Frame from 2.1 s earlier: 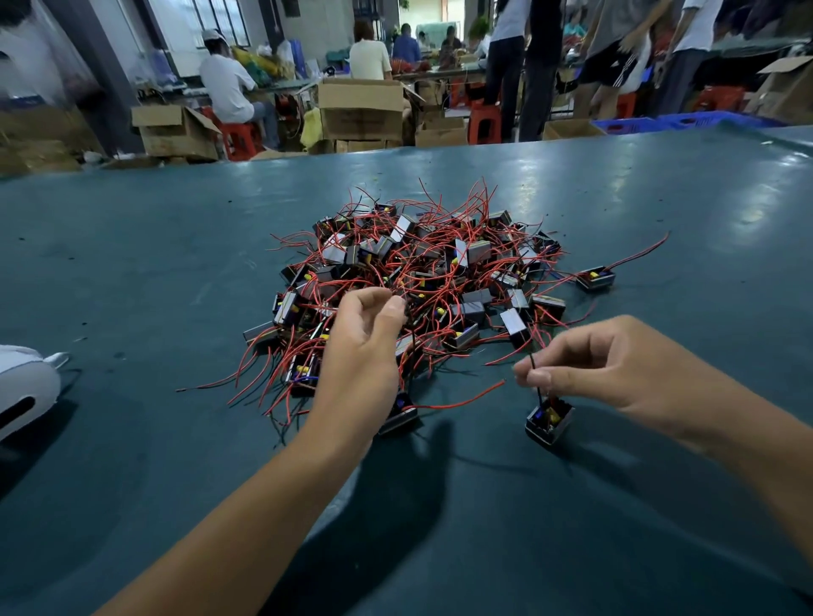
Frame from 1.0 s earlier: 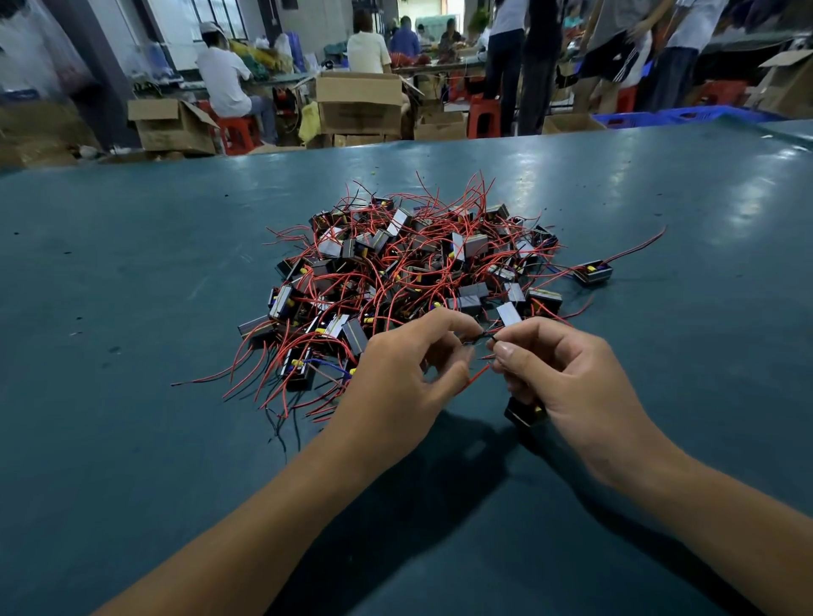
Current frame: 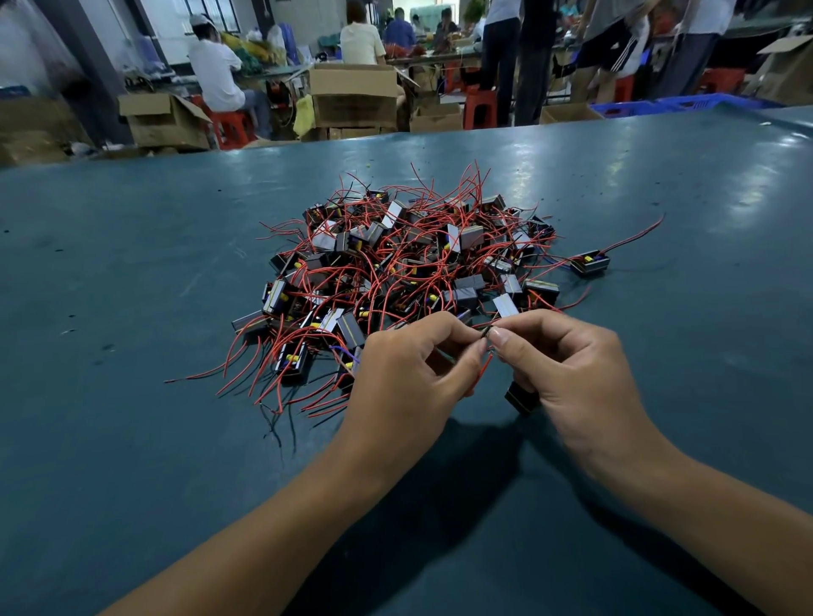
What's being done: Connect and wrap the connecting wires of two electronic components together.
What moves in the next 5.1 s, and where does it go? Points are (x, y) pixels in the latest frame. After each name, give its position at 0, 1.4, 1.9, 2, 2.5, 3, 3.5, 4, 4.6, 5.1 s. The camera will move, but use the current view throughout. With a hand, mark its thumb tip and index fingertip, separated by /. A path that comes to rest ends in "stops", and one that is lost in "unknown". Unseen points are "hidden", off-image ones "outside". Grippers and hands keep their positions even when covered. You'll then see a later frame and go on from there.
black and silver electronic component with wires: (522, 398) (532, 397) (530, 393) (532, 389) (546, 368) stops
left hand: (483, 342)/(482, 351) (472, 325)/(462, 324) (477, 331)/(466, 335) (474, 323)/(465, 328) (478, 343)/(481, 374) (476, 362)/(480, 346) (477, 365)/(473, 360) (482, 364)/(472, 379) (461, 355)/(464, 338) (478, 352)/(471, 355)
right hand: (491, 332)/(487, 337) (486, 343)/(495, 353) (484, 345)/(493, 356) (485, 348)/(492, 357) (491, 359)/(488, 363) (490, 366)/(493, 370) (489, 370)/(492, 374) (494, 366)/(495, 376) (494, 360)/(501, 370) (495, 360)/(501, 370)

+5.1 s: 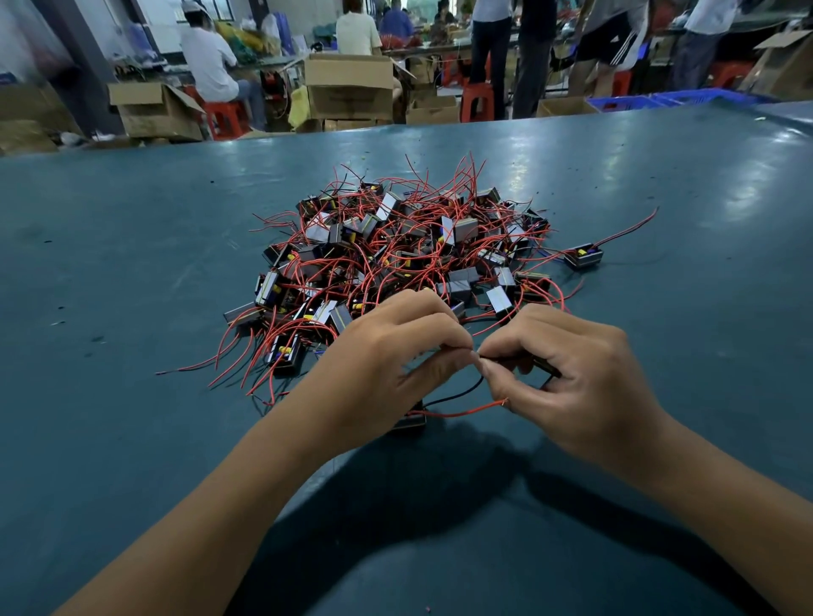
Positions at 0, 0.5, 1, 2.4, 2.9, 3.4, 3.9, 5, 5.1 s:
black and silver electronic component with wires: (408, 419) (404, 417) (404, 419) (392, 417) (390, 414) (388, 411) (386, 408) (446, 392) (449, 381)
black and silver electronic component with wires: (539, 365) (539, 361) (537, 368) (525, 385) (540, 377) (536, 378) (520, 386) (502, 379) (496, 376)
left hand: (467, 345)/(460, 347) (454, 344)/(452, 360) (463, 346)/(459, 345) (453, 341)/(453, 341) (482, 380)/(474, 365) (476, 380)/(468, 383) (408, 436)/(407, 392) (481, 426)/(447, 385) (484, 411)/(447, 371)
right hand: (483, 353)/(489, 363) (485, 349)/(490, 359) (481, 361)/(484, 367) (483, 332)/(490, 329) (495, 376)/(493, 368) (497, 384)/(500, 387) (518, 402)/(497, 361) (472, 372)/(505, 361) (469, 369)/(501, 361)

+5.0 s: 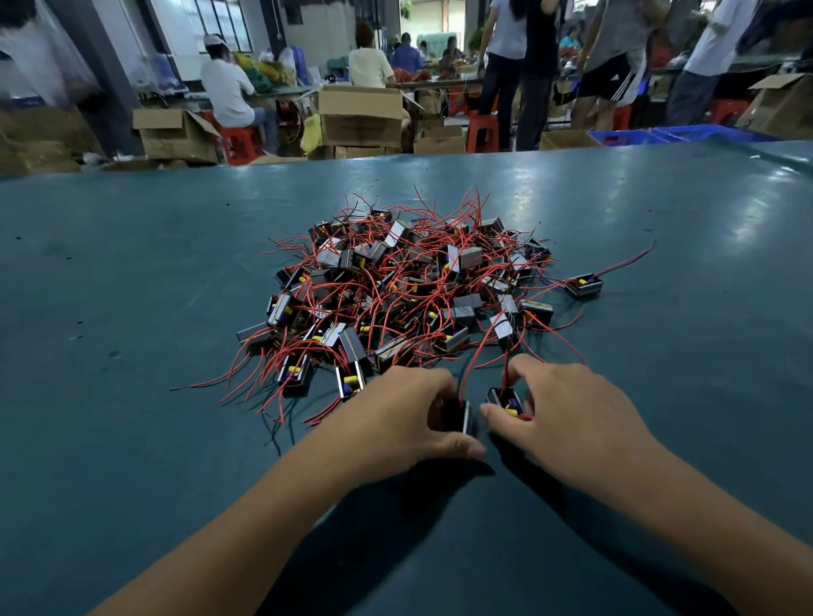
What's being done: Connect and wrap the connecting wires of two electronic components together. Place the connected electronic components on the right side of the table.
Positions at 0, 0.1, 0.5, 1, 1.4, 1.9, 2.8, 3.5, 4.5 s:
black and silver electronic component with wires: (451, 415) (454, 404) hidden hidden hidden hidden (761, 255) stops
black and silver electronic component with wires: (507, 404) (501, 400) (507, 402) (506, 410) (667, 311) (746, 264) stops
black and silver electronic component with wires: (536, 312) (536, 312) (536, 312) (536, 312) (536, 312) (536, 312) (538, 306) (553, 304) (480, 332)
left hand: (486, 450)/(453, 408) (488, 435)/(452, 394) (483, 437)/(482, 367) (456, 369)/(471, 357) (473, 362)/(480, 355) (472, 357)/(479, 356) (479, 367)/(478, 367) (483, 377)/(478, 372) (488, 331)/(471, 325)
right hand: (478, 396)/(509, 386) (475, 393)/(506, 386) (463, 407)/(506, 387) (482, 422)/(517, 393) (655, 317)/(704, 317) (738, 266)/(767, 266) (528, 308)/(527, 303) (549, 281)/(542, 287) (571, 254)/(564, 259)

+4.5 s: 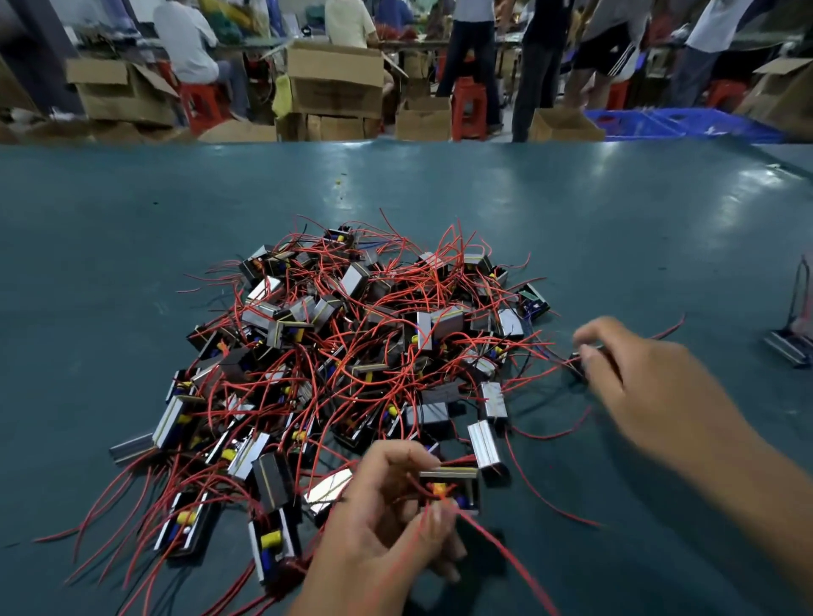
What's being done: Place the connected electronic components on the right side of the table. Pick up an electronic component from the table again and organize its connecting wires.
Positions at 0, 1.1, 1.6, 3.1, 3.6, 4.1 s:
black and silver electronic component with wires: (450, 489) (443, 524) (450, 528) (459, 546) (453, 550) (445, 532)
black and silver electronic component with wires: (583, 363) (713, 352) (575, 443) hidden (583, 483) (583, 483)
left hand: (462, 507)/(438, 467) (436, 511)/(465, 494) (459, 527)/(456, 496) (462, 534)/(466, 515) (463, 515)/(447, 517) (439, 498)/(440, 503)
right hand: (580, 345)/(569, 345) (748, 330)/(757, 340) (572, 480)/(601, 387) (500, 502)/(502, 515) (483, 552)/(462, 514) (484, 514)/(491, 522)

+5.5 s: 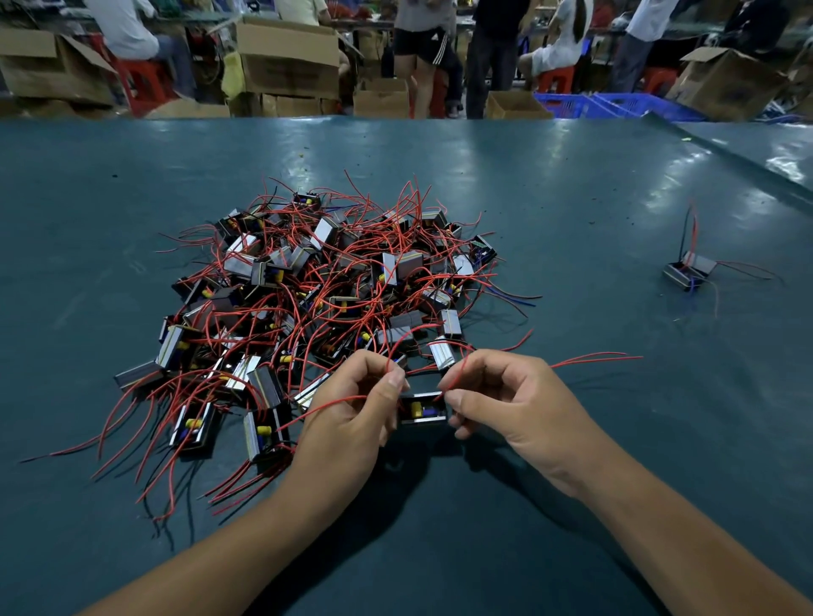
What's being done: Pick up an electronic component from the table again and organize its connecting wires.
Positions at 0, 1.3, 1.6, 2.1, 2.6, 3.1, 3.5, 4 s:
black and silver electronic component with wires: (423, 409) (434, 421) (421, 427) (414, 423) (410, 427) (414, 428) (406, 423) (396, 416)
left hand: (401, 372)/(404, 390) (419, 409)/(425, 401) (431, 439)/(430, 407) (437, 437)/(430, 409) (446, 432)/(438, 421) (433, 429)/(450, 417) (423, 416)/(426, 409) (400, 401)/(413, 403)
right hand: (446, 397)/(443, 393) (438, 417)/(444, 419) (448, 407)/(455, 410) (459, 399)/(473, 407) (457, 386)/(460, 395) (458, 390)/(444, 390) (549, 319)/(530, 314) (485, 370)/(492, 363)

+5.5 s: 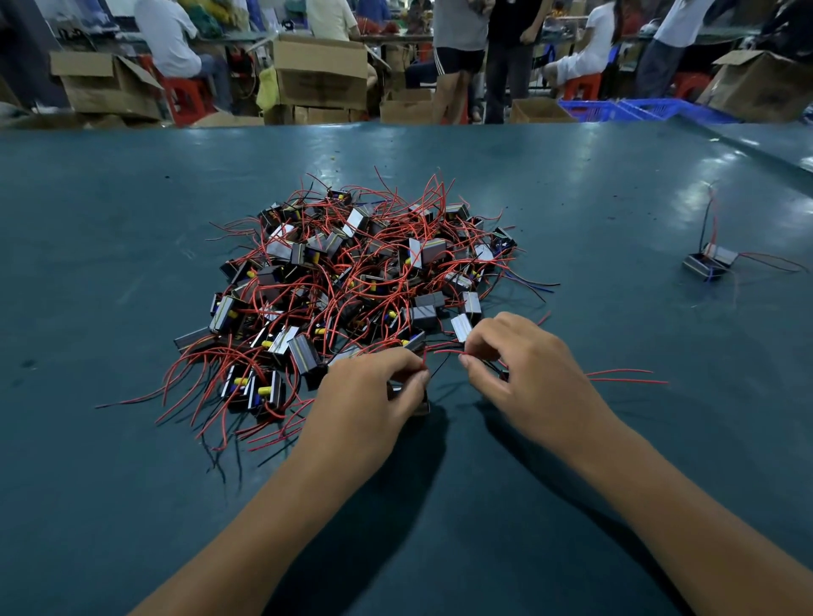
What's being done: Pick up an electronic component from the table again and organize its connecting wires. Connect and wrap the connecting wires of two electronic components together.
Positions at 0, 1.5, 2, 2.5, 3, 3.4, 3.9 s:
black and silver electronic component with wires: (409, 398) (415, 404) (420, 414) (419, 418) (420, 420) (414, 414) (416, 412)
left hand: (424, 371)/(428, 374) (436, 369)/(441, 372) (442, 370)/(449, 371) (443, 372)/(449, 375) (441, 371)/(448, 379) (424, 356)/(421, 341) (429, 365)/(422, 394)
right hand: (464, 357)/(473, 359) (466, 345)/(464, 349) (452, 352)/(444, 359) (440, 360)/(434, 363) (436, 362)/(437, 361) (436, 363)/(439, 368) (437, 379)/(432, 378)

